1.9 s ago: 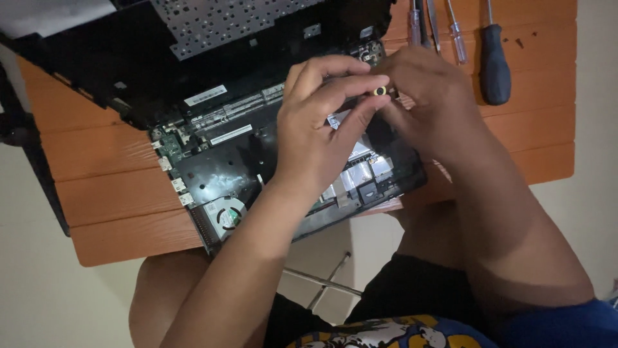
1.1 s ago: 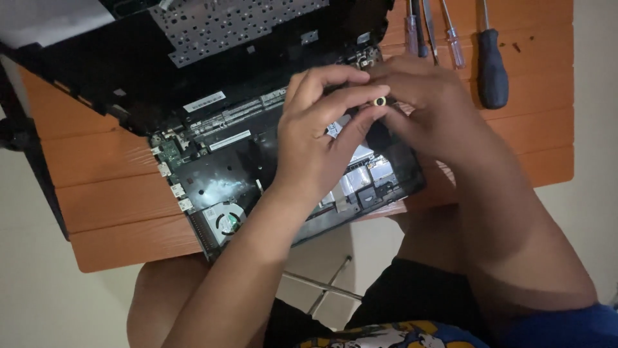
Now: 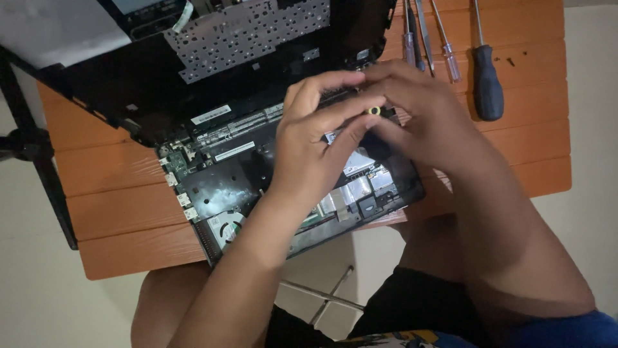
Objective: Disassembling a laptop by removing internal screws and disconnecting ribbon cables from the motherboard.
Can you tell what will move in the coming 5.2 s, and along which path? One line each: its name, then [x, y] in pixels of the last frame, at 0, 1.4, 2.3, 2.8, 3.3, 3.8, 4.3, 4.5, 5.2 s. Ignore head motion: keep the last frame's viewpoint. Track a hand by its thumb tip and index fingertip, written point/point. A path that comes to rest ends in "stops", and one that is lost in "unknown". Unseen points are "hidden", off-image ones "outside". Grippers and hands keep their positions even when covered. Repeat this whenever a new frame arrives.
black precision screwdriver with yellow cap: [373, 111] [371, 110] [379, 92] [394, 69] [432, 78] [460, 84] [456, 82] [464, 76] [463, 133]
left hand: [372, 116]/[382, 98] [370, 116]/[381, 98] [316, 111]/[322, 107] [341, 136]/[335, 101] [342, 152]/[336, 117] [342, 152]/[335, 115] [336, 152]/[333, 112] [326, 150]/[329, 114] [316, 169]/[321, 139]
right hand: [360, 121]/[354, 102] [356, 120]/[351, 99] [355, 103]/[358, 96] [368, 82]/[369, 76] [483, 84]/[481, 64] [453, 101]/[448, 95] [481, 96]/[485, 91] [487, 92]/[496, 87] [419, 142]/[424, 141]

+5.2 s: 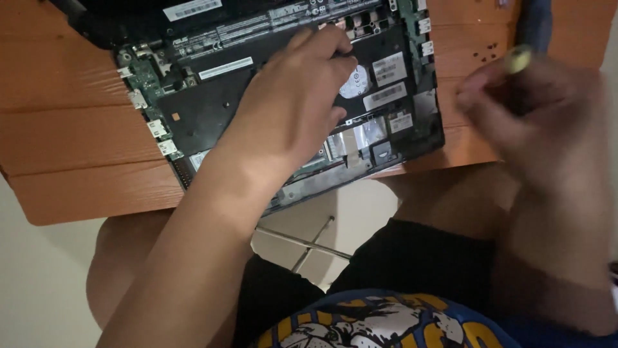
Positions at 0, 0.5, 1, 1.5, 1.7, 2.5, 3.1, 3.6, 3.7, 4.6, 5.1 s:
black precision screwdriver with yellow cap: [517, 82] [404, 110] [380, 127] [411, 114] [415, 112] [411, 113] [453, 103] [459, 104] [453, 109] [449, 108] [445, 140]
left hand: [333, 113]/[344, 76] [349, 124]/[338, 90] [340, 101]/[340, 98] [359, 127]/[355, 127] [357, 123]/[359, 121] [362, 123]/[358, 125] [362, 119]/[364, 123] [363, 120]/[366, 123] [361, 120]/[365, 123] [358, 124]/[364, 124] [362, 127]/[367, 134]
right hand: [459, 90]/[466, 89] [376, 130]/[375, 125] [362, 130]/[359, 126] [374, 121]/[372, 118] [373, 117]/[373, 113] [381, 118]/[369, 111] [478, 91]/[433, 99] [472, 96]/[432, 101] [468, 105]/[425, 104] [407, 125]/[398, 107] [371, 141]/[371, 127]

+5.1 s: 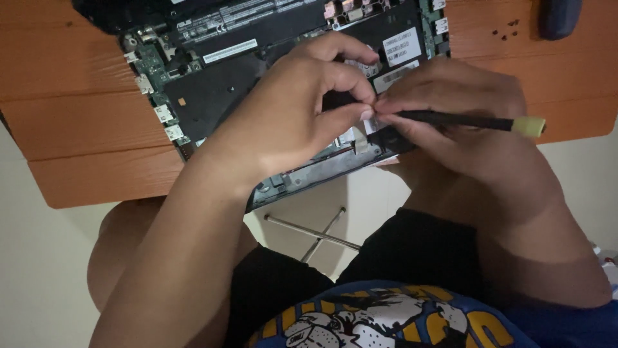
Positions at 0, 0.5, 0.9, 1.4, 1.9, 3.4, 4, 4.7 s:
black precision screwdriver with yellow cap: [458, 120] [459, 121] [468, 117] [570, 40] [591, 14] [522, 40] [465, 67] [460, 70]
tiny black screw: hidden hidden hidden [380, 117] hidden hidden [370, 90] [370, 90]
left hand: [370, 109]/[376, 116] [371, 118]/[370, 124] [373, 120]/[375, 122] [375, 117]/[380, 120] [363, 113]/[367, 124] [359, 93]/[363, 97] [365, 87]/[367, 97] [366, 89]/[366, 99]
right hand: [379, 124]/[379, 109] [381, 130]/[378, 117] [388, 135]/[380, 122] [529, 52]/[502, 83] outside/[546, 42] [499, 39]/[491, 23] [500, 52]/[446, 62] [489, 59]/[445, 63]

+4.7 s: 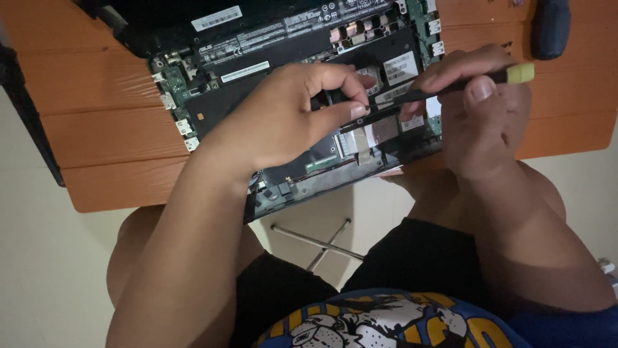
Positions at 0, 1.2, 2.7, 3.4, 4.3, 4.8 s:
black precision screwdriver with yellow cap: [450, 89] [451, 99] [444, 133] [459, 128] [568, 56] [509, 30]
tiny black screw: [368, 107] [367, 109] hidden hidden hidden [380, 103]
left hand: [364, 106]/[364, 115] [363, 109]/[365, 115] [367, 126]/[369, 125] [372, 134]/[372, 135] [360, 141]/[362, 150] [373, 104]/[381, 104]
right hand: [475, 81]/[436, 83] [443, 102]/[420, 94] [374, 139]/[367, 124] [385, 140]/[378, 125] [589, 73]/[507, 104] [479, 68]/[466, 65]

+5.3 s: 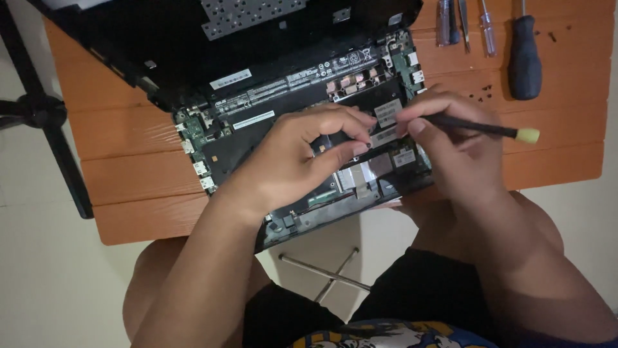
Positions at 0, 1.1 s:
black precision screwdriver with yellow cap: [464, 124] [445, 131]
right hand: [413, 118]/[399, 120] [462, 121]/[436, 125]

